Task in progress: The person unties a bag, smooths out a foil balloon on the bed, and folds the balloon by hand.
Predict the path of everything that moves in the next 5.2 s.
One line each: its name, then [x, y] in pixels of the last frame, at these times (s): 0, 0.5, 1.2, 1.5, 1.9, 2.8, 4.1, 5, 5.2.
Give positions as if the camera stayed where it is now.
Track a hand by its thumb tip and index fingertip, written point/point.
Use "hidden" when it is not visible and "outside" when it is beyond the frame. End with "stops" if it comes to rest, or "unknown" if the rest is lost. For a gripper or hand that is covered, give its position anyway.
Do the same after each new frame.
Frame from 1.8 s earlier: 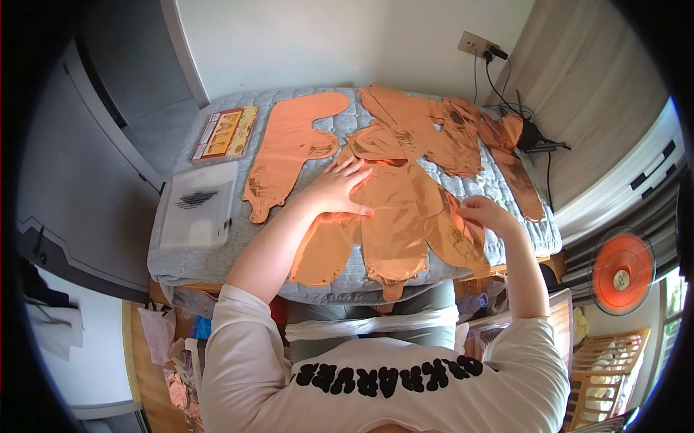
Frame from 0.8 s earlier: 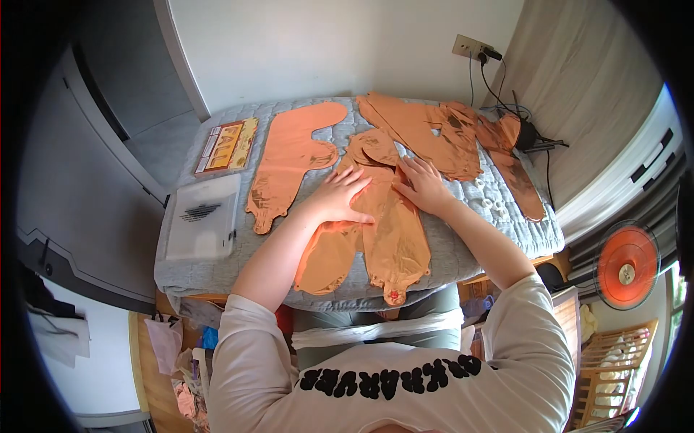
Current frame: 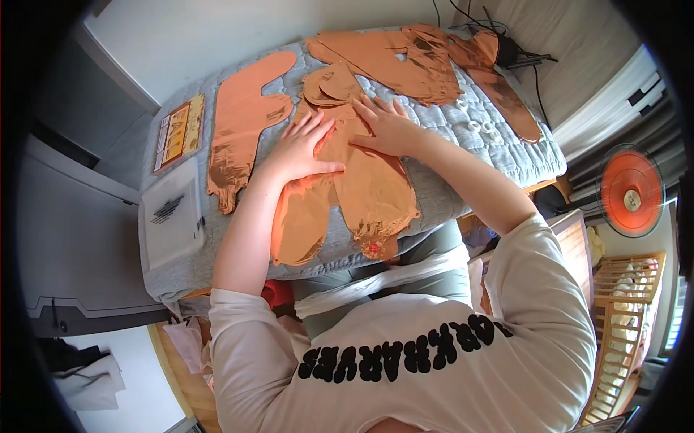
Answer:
rose-gold foil letter balloon bundle: [343, 165] [343, 165] [343, 160] [345, 157] [345, 158] [343, 162] [340, 180] [343, 171] [345, 171]

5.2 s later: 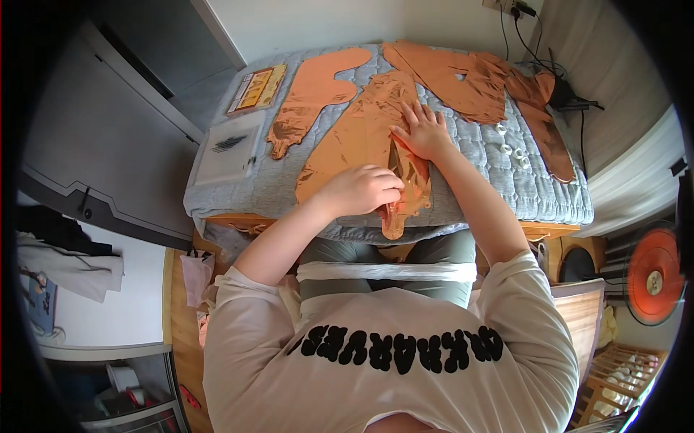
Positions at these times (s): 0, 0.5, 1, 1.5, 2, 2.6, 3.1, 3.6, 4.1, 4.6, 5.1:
rose-gold foil letter balloon bundle: [380, 152] [378, 150] [383, 149] [383, 150] [378, 149] [375, 150] [380, 147] [395, 145] stops
left hand: [390, 197]/[396, 197] [388, 200]/[394, 161] [380, 200]/[400, 143] [384, 204]/[387, 148] [377, 214]/[387, 171] [349, 225]/[349, 231] [309, 179]/[312, 178] [396, 163]/[404, 156] [386, 141]/[383, 114] [392, 141]/[389, 114] [392, 138]/[391, 113]

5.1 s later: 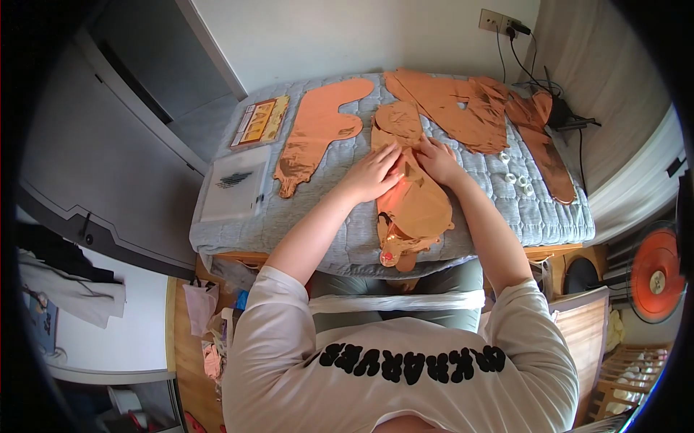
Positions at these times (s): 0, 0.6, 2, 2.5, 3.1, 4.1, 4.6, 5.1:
left hand: [400, 175]/[398, 149] [403, 184]/[401, 154] [372, 157]/[378, 138] [374, 156]/[382, 137] [394, 185]/[400, 159] [401, 200]/[405, 167] [401, 214]/[406, 167] [401, 212]/[405, 168]
right hand: [415, 158]/[413, 149] [417, 160]/[413, 146] [396, 226]/[379, 213] [396, 226]/[379, 214] [395, 227]/[379, 214] [426, 171]/[421, 162] [443, 210]/[438, 187] [406, 214]/[437, 178]

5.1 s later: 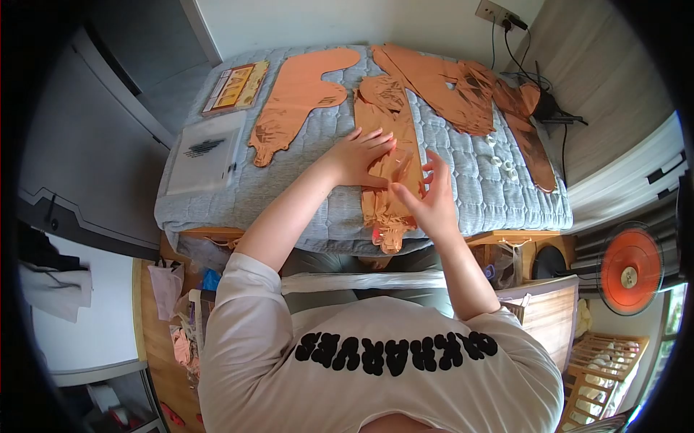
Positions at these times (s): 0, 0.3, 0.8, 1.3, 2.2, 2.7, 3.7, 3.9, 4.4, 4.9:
right hand: [396, 188]/[429, 153] [381, 200]/[391, 170] [380, 174]/[417, 127] [392, 161]/[389, 133] [424, 193]/[432, 168] [395, 200]/[394, 179] [419, 204]/[418, 184] [399, 212]/[395, 196] [412, 188]/[408, 178] [411, 197]/[406, 179]

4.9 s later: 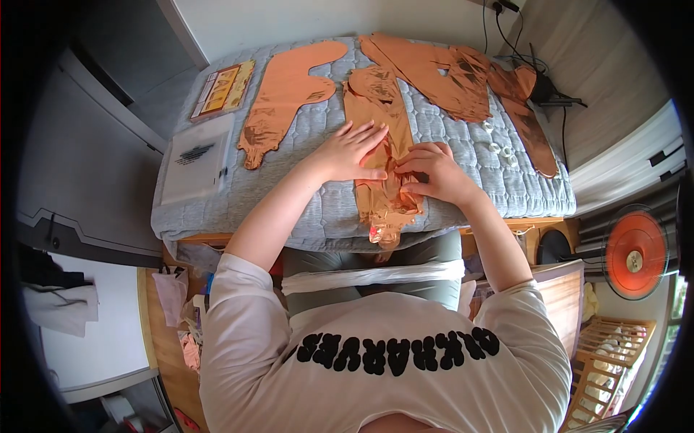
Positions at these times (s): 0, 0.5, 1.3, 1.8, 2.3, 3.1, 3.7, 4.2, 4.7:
rose-gold foil letter balloon bundle: [384, 152] [383, 151] [384, 151] [384, 152] [386, 175] [386, 176] [386, 178] [387, 178] [387, 150]
left hand: [383, 182]/[384, 127] [381, 182]/[385, 128] [380, 181]/[382, 126] [382, 183]/[385, 130] [380, 218]/[391, 163] [363, 226]/[387, 202] [365, 222]/[391, 207] [362, 221]/[389, 206] [370, 177]/[371, 171]
right hand: [407, 191]/[401, 172] [411, 201]/[392, 148] [417, 215]/[387, 145] [425, 172]/[413, 162] [421, 218]/[405, 200] [421, 221]/[400, 211] [423, 220]/[415, 207] [418, 230]/[403, 220] [405, 187]/[403, 182]

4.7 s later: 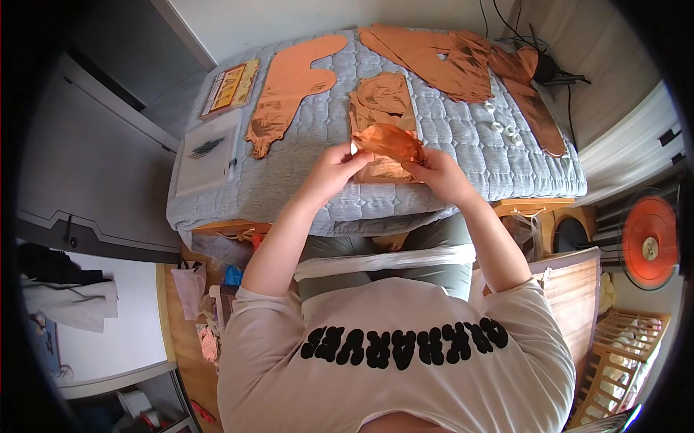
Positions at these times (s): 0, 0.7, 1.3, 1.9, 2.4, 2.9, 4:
left hand: [369, 158]/[371, 153] [367, 170]/[350, 149] [397, 211]/[392, 176] [399, 213]/[401, 180] [398, 213]/[402, 180] [396, 214]/[402, 179] [367, 207]/[370, 191]
right hand: [405, 167]/[404, 163] [402, 161]/[407, 164] [402, 162]/[407, 163] [421, 175]/[429, 160] [421, 183]/[432, 172] [426, 196]/[415, 183] [430, 200]/[434, 194]

